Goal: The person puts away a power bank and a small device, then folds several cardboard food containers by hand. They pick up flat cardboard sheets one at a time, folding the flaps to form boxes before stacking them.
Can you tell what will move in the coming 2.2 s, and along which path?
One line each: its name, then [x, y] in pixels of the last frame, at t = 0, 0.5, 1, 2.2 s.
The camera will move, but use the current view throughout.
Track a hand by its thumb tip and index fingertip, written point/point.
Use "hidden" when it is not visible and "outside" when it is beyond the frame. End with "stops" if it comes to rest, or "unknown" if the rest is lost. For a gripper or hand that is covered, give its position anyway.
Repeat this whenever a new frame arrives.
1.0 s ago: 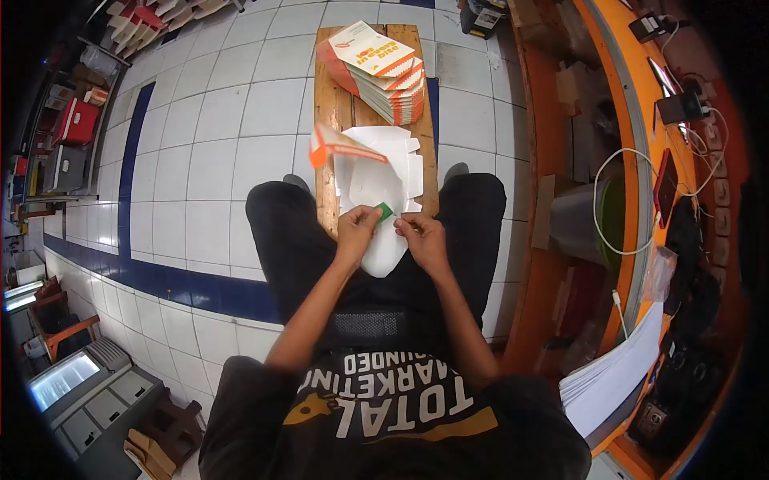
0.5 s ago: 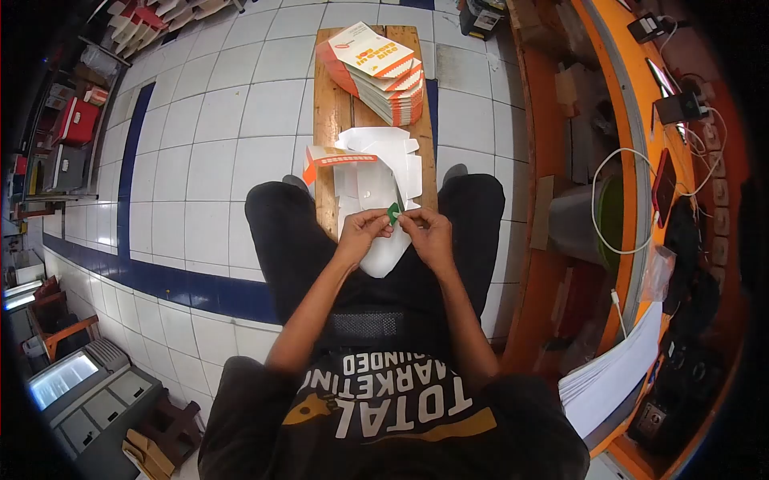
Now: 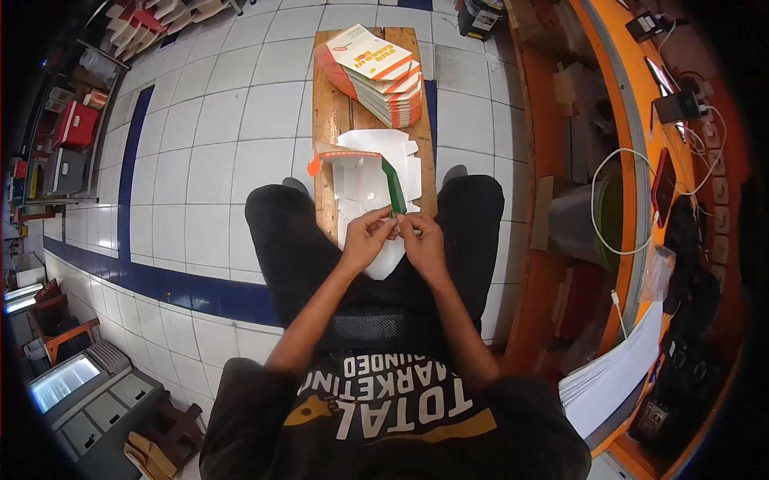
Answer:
orange, white and green cardboard container sheet: [367, 166] [376, 170] [344, 193] [361, 177]
left hand: [392, 220]/[396, 206] [397, 228]/[393, 217] [385, 188]/[386, 194] [391, 208]/[394, 191]
right hand: [399, 219]/[400, 217] [397, 194]/[415, 183] [396, 208]/[396, 199] [406, 201]/[406, 206]

